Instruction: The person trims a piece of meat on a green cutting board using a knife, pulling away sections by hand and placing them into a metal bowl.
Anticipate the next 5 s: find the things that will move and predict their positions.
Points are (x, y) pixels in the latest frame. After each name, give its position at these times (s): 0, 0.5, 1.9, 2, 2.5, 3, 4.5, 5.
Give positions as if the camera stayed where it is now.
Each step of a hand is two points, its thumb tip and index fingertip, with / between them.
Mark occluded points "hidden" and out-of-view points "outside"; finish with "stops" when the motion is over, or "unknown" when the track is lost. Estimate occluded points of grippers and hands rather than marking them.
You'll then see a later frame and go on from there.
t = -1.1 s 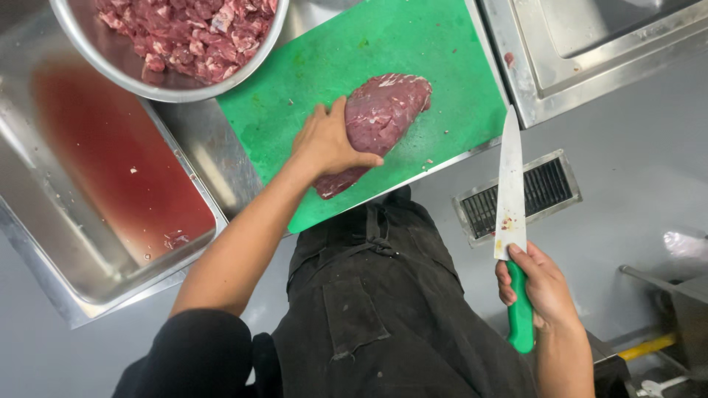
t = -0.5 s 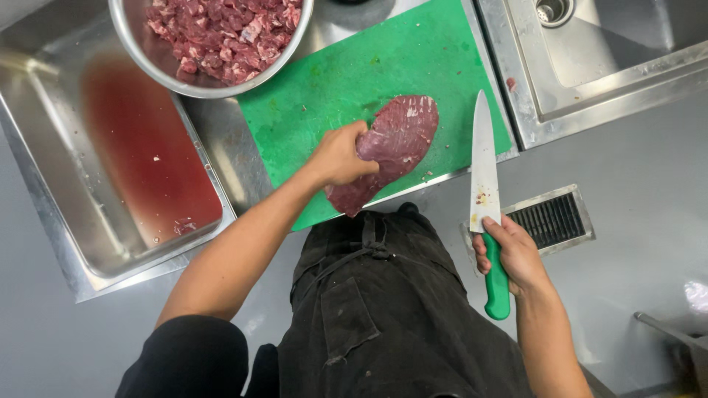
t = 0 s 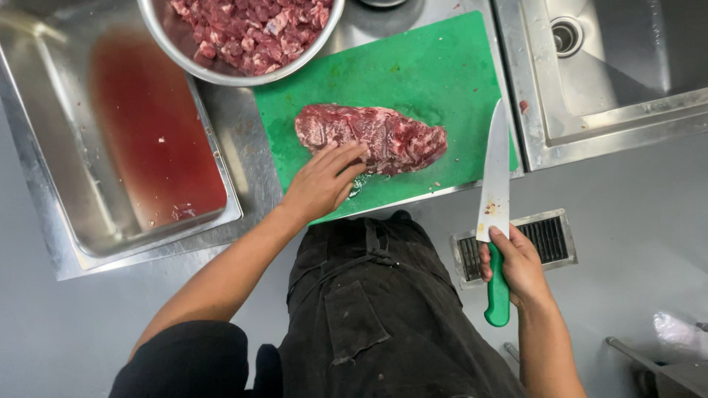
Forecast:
large piece of raw beef: (371, 138) (376, 145) (371, 142) (370, 142) (372, 140) (374, 144) (361, 143) (364, 152)
green-handled chef's knife: (494, 210) (473, 190) (420, 197) (402, 204) (475, 218) (488, 229) (483, 214) (465, 199)
left hand: (350, 184)/(362, 167) (349, 162)/(332, 128) (343, 165)/(336, 162) (345, 165)/(340, 159) (374, 165)/(378, 152) unknown
right hand: (492, 229)/(484, 233) (472, 224)/(462, 228) (433, 228)/(429, 236) (420, 228)/(422, 237) (476, 248)/(471, 257) (482, 256)/(473, 263) (483, 243)/(478, 253) (460, 235)/(458, 236)

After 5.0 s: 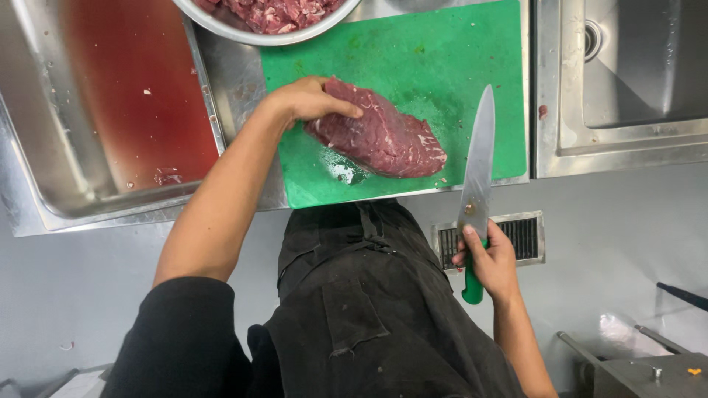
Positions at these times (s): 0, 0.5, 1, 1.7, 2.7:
large piece of raw beef: (376, 130) (421, 127) (429, 112) (428, 108) (424, 128)
green-handled chef's knife: (477, 193) (536, 195) (448, 180) (418, 121) (418, 143)
left hand: (361, 113)/(345, 107) (401, 118)/(395, 104) (379, 136)/(374, 113) (392, 144)/(394, 122) (402, 166)/(372, 118)
right hand: (468, 229)/(464, 230) (506, 229)/(500, 228) (465, 233)/(477, 237) (431, 173)/(444, 169) (440, 189)/(445, 178)

